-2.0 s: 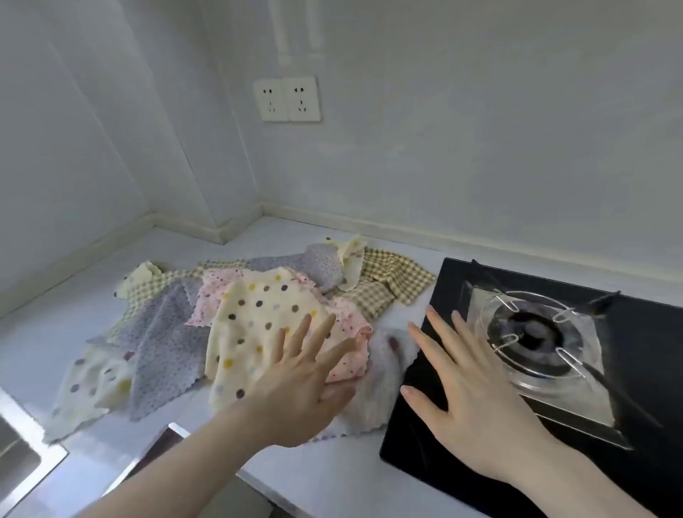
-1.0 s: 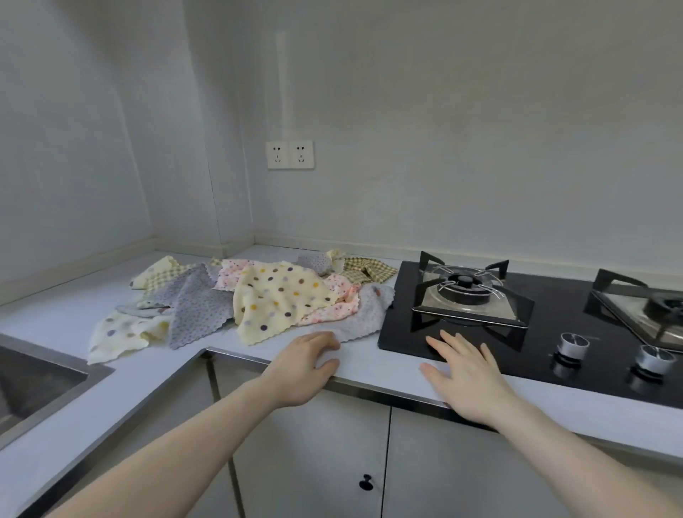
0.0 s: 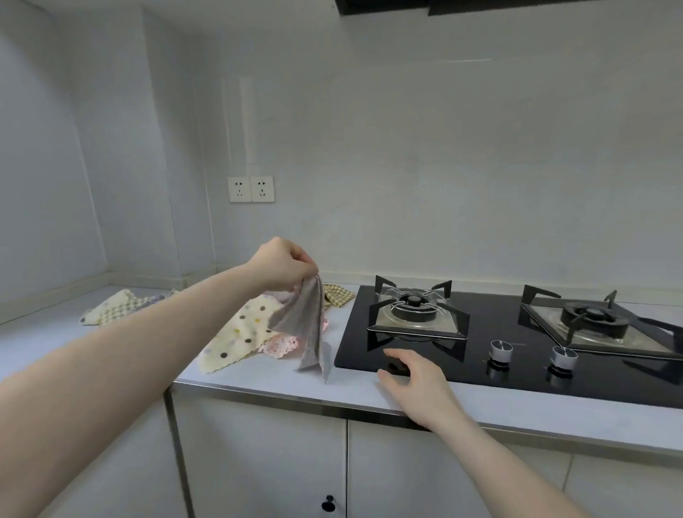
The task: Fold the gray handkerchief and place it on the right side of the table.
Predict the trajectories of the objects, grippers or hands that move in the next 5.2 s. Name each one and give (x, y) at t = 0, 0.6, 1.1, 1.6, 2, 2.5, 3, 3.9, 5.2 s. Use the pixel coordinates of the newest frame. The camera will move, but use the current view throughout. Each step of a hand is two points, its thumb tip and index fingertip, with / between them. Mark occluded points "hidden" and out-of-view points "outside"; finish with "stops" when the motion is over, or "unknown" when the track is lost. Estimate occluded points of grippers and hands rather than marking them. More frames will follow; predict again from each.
gray patterned handkerchief: (305, 318) (335, 358) (394, 373) (393, 399) (406, 309) (420, 382) (421, 386) (413, 381) (386, 388)
left hand: (311, 268)/(314, 274) (318, 302)/(330, 308) (329, 316)/(341, 318) (321, 289)/(322, 304) (334, 242)/(351, 247) (354, 400)/(355, 404) (353, 356)/(356, 359) (359, 357)/(353, 361) (339, 351)/(343, 342)
right hand: (382, 369)/(383, 350) (355, 353)/(352, 362) (425, 281)/(424, 292) (462, 338)/(468, 343) (495, 256)/(492, 258) (520, 397)/(518, 402) (485, 362)/(487, 360) (466, 367)/(471, 362) (361, 359)/(364, 329)

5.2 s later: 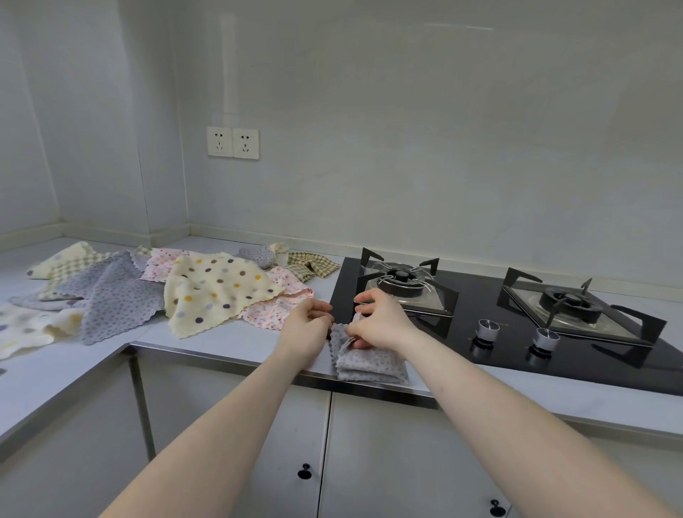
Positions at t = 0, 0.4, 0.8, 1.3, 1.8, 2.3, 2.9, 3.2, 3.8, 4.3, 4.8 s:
gray patterned handkerchief: (369, 361) (368, 353) (370, 354) (374, 343) (375, 350) (377, 349) (386, 297) (393, 269) (606, 126) outside outside
left hand: (327, 322)/(332, 312) (340, 325)/(336, 313) (350, 341)/(344, 327) (343, 326)/(349, 320) (340, 335)/(348, 343) (353, 339)/(354, 329) (358, 335)/(353, 328) (356, 332)/(355, 322) (544, 204)/(538, 197) outside outside
right hand: (350, 332)/(354, 301) (393, 324)/(398, 308) (379, 345)/(392, 326) (394, 340)/(395, 330) (398, 347)/(391, 347) (387, 352)/(390, 343) (391, 352)/(396, 341) (397, 340)/(400, 327) (609, 223)/(607, 223) outside outside

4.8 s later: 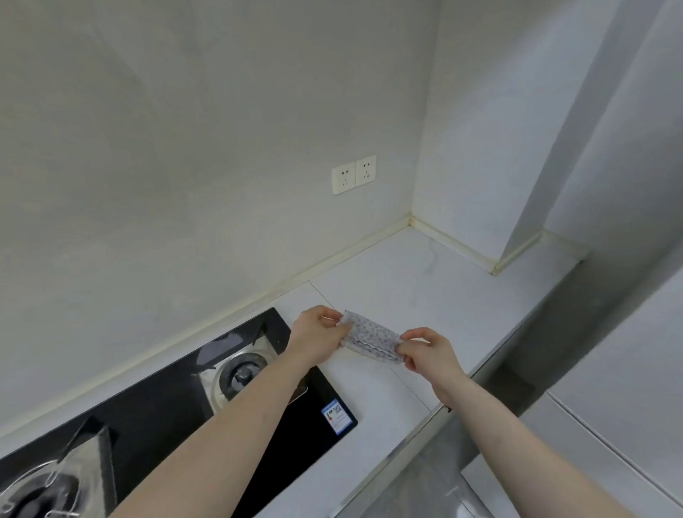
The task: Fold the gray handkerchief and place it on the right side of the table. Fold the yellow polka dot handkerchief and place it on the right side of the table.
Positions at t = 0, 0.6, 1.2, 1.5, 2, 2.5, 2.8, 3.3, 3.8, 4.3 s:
gray patterned handkerchief: (371, 337) (419, 293) (426, 246) (423, 246) (419, 236) (428, 225) (429, 226) hidden hidden hidden
left hand: (350, 323)/(342, 319) (354, 308)/(350, 304) (370, 276)/(366, 272) (376, 275)/(371, 272) (367, 274)/(365, 271) (364, 268)/(361, 263) (352, 302)/(346, 293) (225, 485)/(204, 468) outside outside
right hand: (399, 351)/(402, 343) (431, 313)/(434, 309) (432, 262)/(435, 260) (427, 273)/(424, 262) (420, 261)/(422, 250) (416, 257)/(416, 243) (370, 270)/(364, 256) (253, 407)/(224, 386) outside outside

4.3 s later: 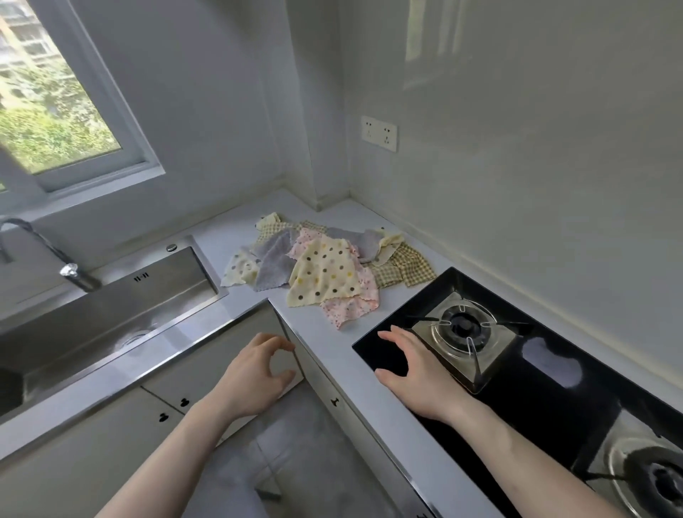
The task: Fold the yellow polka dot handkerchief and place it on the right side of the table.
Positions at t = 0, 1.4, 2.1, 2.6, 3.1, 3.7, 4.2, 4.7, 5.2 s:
yellow polka dot handkerchief: (323, 270) (317, 241) (354, 316) (367, 316) (333, 347) (324, 349) (343, 347) (375, 352) (411, 384)
left hand: (294, 371)/(296, 351) (302, 231)/(306, 226) (362, 273)/(365, 267) (369, 286)/(368, 284) (329, 325)/(329, 316) (307, 342)/(315, 329) (324, 318)/(332, 308) (339, 303)/(341, 295) (370, 367)/(382, 349)
right hand: (379, 368)/(379, 331) (333, 285)/(344, 264) (347, 289)/(353, 286) (358, 317)/(361, 314) (300, 348)/(318, 350) (309, 368)/(313, 368) (342, 357)/(356, 343) (392, 351)/(392, 356) (384, 340)/(384, 345)

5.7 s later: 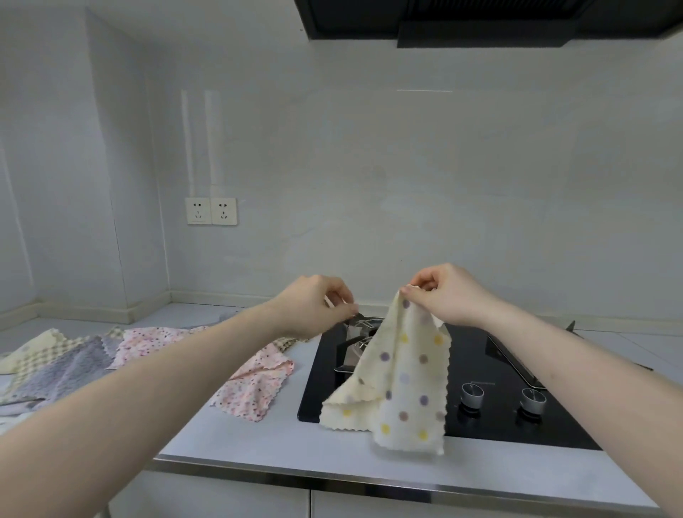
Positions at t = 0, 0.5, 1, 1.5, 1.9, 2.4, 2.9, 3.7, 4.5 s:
yellow polka dot handkerchief: (403, 376) (415, 373) (406, 366) (373, 328) (372, 411) (358, 421) (353, 422) (356, 416) (325, 419)
left hand: (357, 305)/(351, 305) (419, 337)/(392, 342) (397, 350)/(376, 337) (335, 269)/(328, 271) (328, 424)/(317, 424) (306, 392)/(300, 401) (314, 413)/(314, 389) (310, 395)/(285, 402) (284, 379)/(286, 404)
right hand: (403, 283)/(409, 302) (398, 286)/(403, 299) (389, 285)/(395, 287) (433, 283)/(435, 288) (443, 418)/(442, 425) (416, 383)/(410, 383) (391, 396)/(401, 371) (400, 390)/(410, 396) (321, 375)/(325, 381)

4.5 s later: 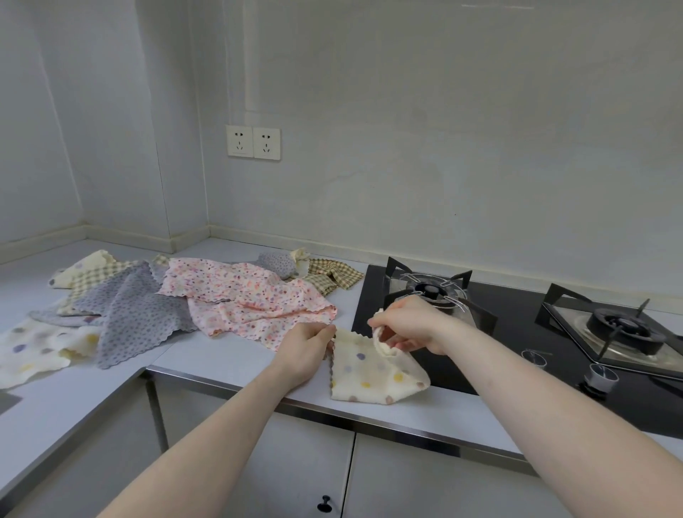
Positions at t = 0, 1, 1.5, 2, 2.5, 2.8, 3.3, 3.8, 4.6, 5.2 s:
yellow polka dot handkerchief: (374, 368) (365, 361) (363, 363) (365, 369) (362, 368) (366, 358) (374, 345) (511, 250) outside outside
left hand: (332, 324)/(332, 348) (340, 347)/(340, 342) (337, 350)/(340, 347) (352, 351)/(332, 358) (340, 362)/(343, 361) (345, 346)/(343, 350) (352, 331)/(348, 327) (475, 227)/(478, 229) outside outside
right hand: (373, 324)/(376, 331) (388, 352)/(385, 344) (398, 360)/(391, 354) (394, 364)/(391, 379) (382, 377)/(383, 360) (386, 373)/(387, 359) (393, 360)/(389, 349) (536, 265)/(531, 269) outside outside

